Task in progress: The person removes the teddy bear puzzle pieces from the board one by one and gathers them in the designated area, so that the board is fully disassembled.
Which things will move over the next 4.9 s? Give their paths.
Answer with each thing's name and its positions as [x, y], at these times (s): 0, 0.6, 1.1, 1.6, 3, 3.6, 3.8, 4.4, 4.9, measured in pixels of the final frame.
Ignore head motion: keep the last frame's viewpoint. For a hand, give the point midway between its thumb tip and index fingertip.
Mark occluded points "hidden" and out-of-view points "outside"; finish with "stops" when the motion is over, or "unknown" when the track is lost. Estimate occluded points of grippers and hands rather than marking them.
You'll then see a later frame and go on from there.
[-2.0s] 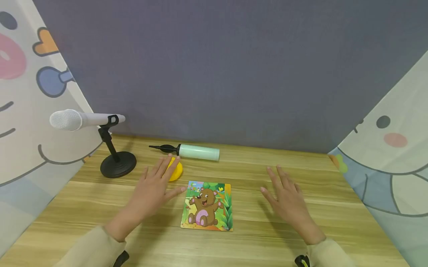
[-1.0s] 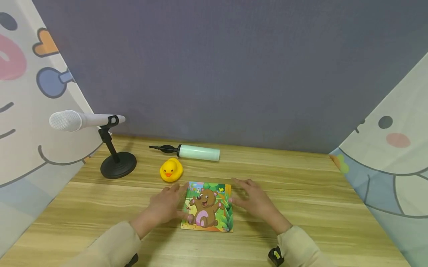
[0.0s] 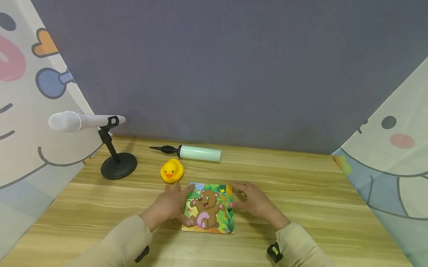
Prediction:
puzzle piece with yellow bird: [221, 194] [221, 194] [221, 194] [221, 194] [224, 192] [225, 192] [231, 192] [265, 186] [281, 184]
right hand: [228, 197] [228, 198] [227, 198] [226, 199] [226, 199] [228, 198] [236, 196] [269, 189] [287, 188]

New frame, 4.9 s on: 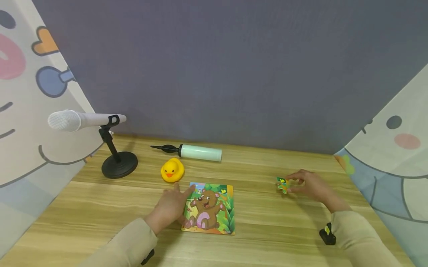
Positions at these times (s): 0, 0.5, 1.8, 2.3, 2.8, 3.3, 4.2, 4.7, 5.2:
puzzle piece with yellow bird: [283, 185] [287, 184] [286, 182] [287, 182] [286, 182] [281, 186] [270, 193] [263, 194] [261, 194]
right hand: [289, 189] [294, 188] [293, 186] [293, 186] [294, 187] [287, 190] [275, 200] [268, 202] [265, 199]

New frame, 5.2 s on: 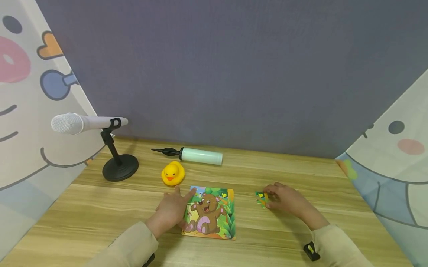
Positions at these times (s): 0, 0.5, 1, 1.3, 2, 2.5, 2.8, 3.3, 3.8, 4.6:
puzzle piece with bear paw: [223, 211] [223, 211] [223, 211] [223, 211] [223, 209] [224, 206] [226, 205] [249, 201] [272, 198] [279, 199]
right hand: [266, 203] [245, 204] [226, 218] [226, 219] [230, 216] [228, 213] [230, 211] [254, 205] [278, 202] [285, 205]

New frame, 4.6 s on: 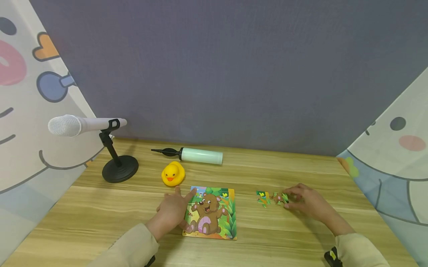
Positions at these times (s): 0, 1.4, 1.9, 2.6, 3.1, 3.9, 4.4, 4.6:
puzzle piece with green leaves: [224, 226] [224, 226] [224, 226] [224, 226] [226, 224] [227, 220] [237, 217] [246, 214]
right hand: [286, 204] [259, 210] [237, 222] [227, 234] [228, 234] [232, 225] [241, 223] [249, 220]

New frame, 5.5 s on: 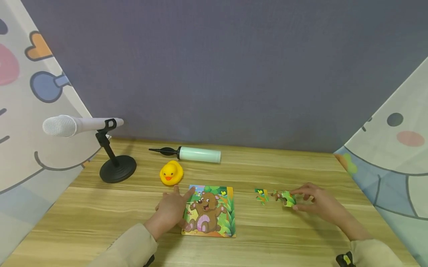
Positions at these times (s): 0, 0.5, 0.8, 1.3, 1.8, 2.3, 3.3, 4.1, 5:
puzzle piece with green leaves: [288, 199] [299, 198] stops
right hand: [294, 205] [305, 204] [306, 205] [303, 202] [270, 201] [237, 203] [216, 204] [215, 206] [212, 205]

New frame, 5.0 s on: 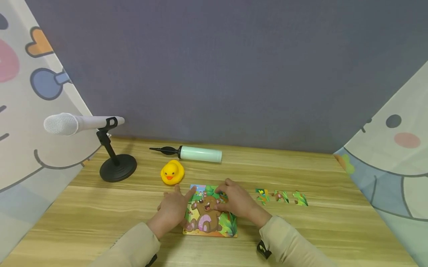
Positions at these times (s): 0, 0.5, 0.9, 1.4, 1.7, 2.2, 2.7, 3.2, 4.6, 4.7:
puzzle piece with bear forehead: [214, 194] [224, 200] [243, 205] [264, 212] [268, 215] stops
right hand: [214, 205] [227, 205] [246, 210] [268, 218] [272, 221] [271, 222] [250, 213] [222, 212] [216, 212] [217, 211]

